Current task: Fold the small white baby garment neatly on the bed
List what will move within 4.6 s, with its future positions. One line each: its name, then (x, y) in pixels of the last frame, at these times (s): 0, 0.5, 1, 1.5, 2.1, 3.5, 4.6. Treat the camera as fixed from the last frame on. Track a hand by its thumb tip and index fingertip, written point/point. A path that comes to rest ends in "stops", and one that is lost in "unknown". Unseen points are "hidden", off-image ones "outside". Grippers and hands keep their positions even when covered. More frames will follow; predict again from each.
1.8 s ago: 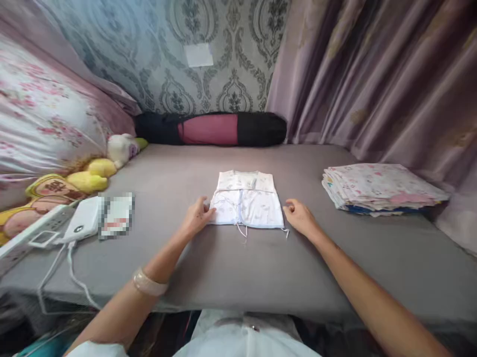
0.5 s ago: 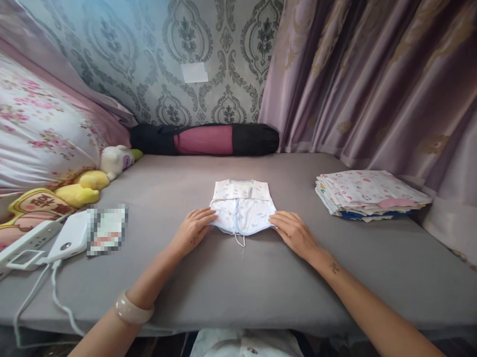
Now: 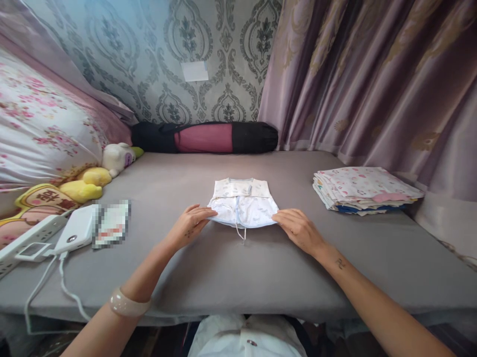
small white baby garment: (242, 203) (242, 198) (243, 194) stops
left hand: (209, 219)/(217, 215) (213, 202)/(217, 199) (214, 188)/(218, 184) (217, 186)/(220, 184) (216, 183)/(217, 185) (225, 183)/(225, 177) (239, 192)/(238, 184)
right hand: (281, 222)/(270, 221) (278, 206)/(267, 205) (273, 189)/(263, 185) (267, 186)/(261, 184) (268, 186)/(265, 181) (262, 182)/(259, 178) (243, 192)/(242, 185)

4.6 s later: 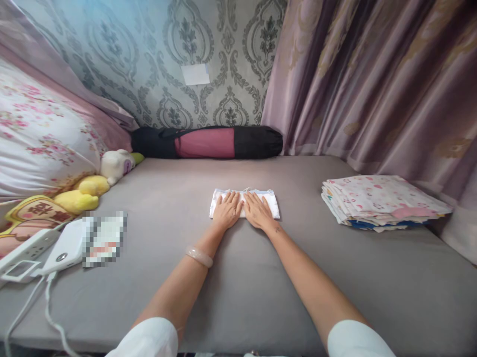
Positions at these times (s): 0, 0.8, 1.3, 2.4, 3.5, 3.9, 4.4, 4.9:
left hand: (242, 203)/(240, 194) (236, 202)/(232, 194) (233, 200)/(229, 193) (223, 199)/(218, 192) (237, 205)/(235, 196) (229, 197)/(230, 191) (211, 192)/(214, 190) (202, 193)/(207, 192)
right hand: (246, 204)/(244, 195) (252, 204)/(255, 195) (257, 203)/(260, 193) (265, 201)/(270, 192) (248, 201)/(252, 193) (237, 200)/(239, 192) (235, 200)/(237, 192) (229, 202)/(234, 193)

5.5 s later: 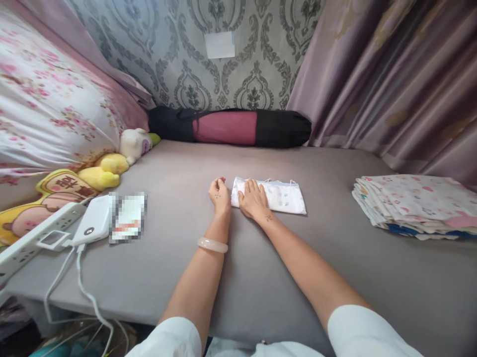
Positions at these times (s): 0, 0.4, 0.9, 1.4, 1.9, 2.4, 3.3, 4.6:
left hand: (219, 180)/(224, 179) (217, 180)/(221, 178) (218, 179)/(222, 177) (242, 184)/(244, 177) (250, 191)/(254, 183) (256, 193)/(258, 191) (257, 192)/(255, 184) (253, 182)/(254, 181)
right hand: (240, 192)/(247, 181) (234, 189)/(239, 178) (229, 189)/(234, 180) (248, 192)/(248, 182) (263, 187)/(265, 179) (265, 188)/(267, 182) (281, 191)/(286, 182) (285, 183)/(281, 186)

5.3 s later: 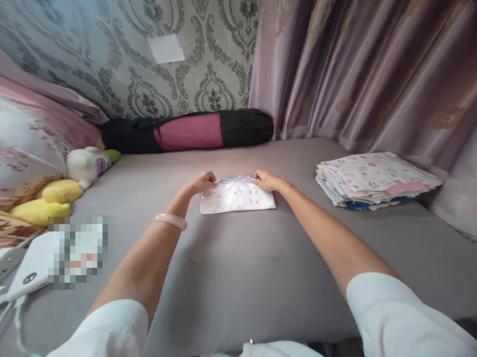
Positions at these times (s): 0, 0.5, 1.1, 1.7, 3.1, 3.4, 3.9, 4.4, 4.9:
small white baby garment: (237, 196) (238, 182) (241, 192) (240, 199) stops
left hand: (216, 186)/(215, 184) (213, 170)/(214, 170) (212, 196)/(220, 194) (216, 214)/(223, 212) (236, 193)/(232, 184) (236, 194)/(232, 185) (234, 194)/(228, 185) (230, 194)/(225, 185) (225, 193)/(218, 185)
right hand: (256, 182)/(254, 182) (263, 168)/(259, 167) (271, 194)/(261, 193) (272, 208)/(261, 208) (242, 193)/(243, 183) (241, 193)/(243, 183) (245, 192)/(248, 183) (250, 191)/(254, 182) (258, 189)/(264, 180)

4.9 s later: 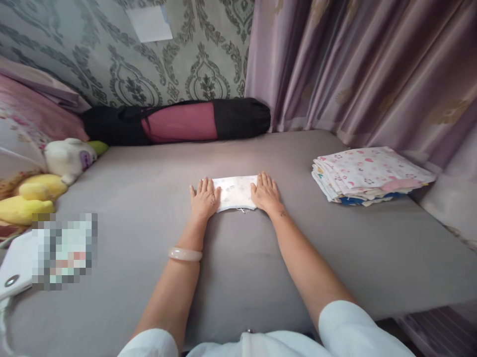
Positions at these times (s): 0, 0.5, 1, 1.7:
left hand: (219, 189)/(212, 180) (191, 177)/(193, 175) (180, 182)/(184, 180) (180, 184)/(180, 182)
right hand: (254, 184)/(260, 175) (241, 184)/(245, 173) (236, 184)/(241, 175) (225, 185)/(228, 175)

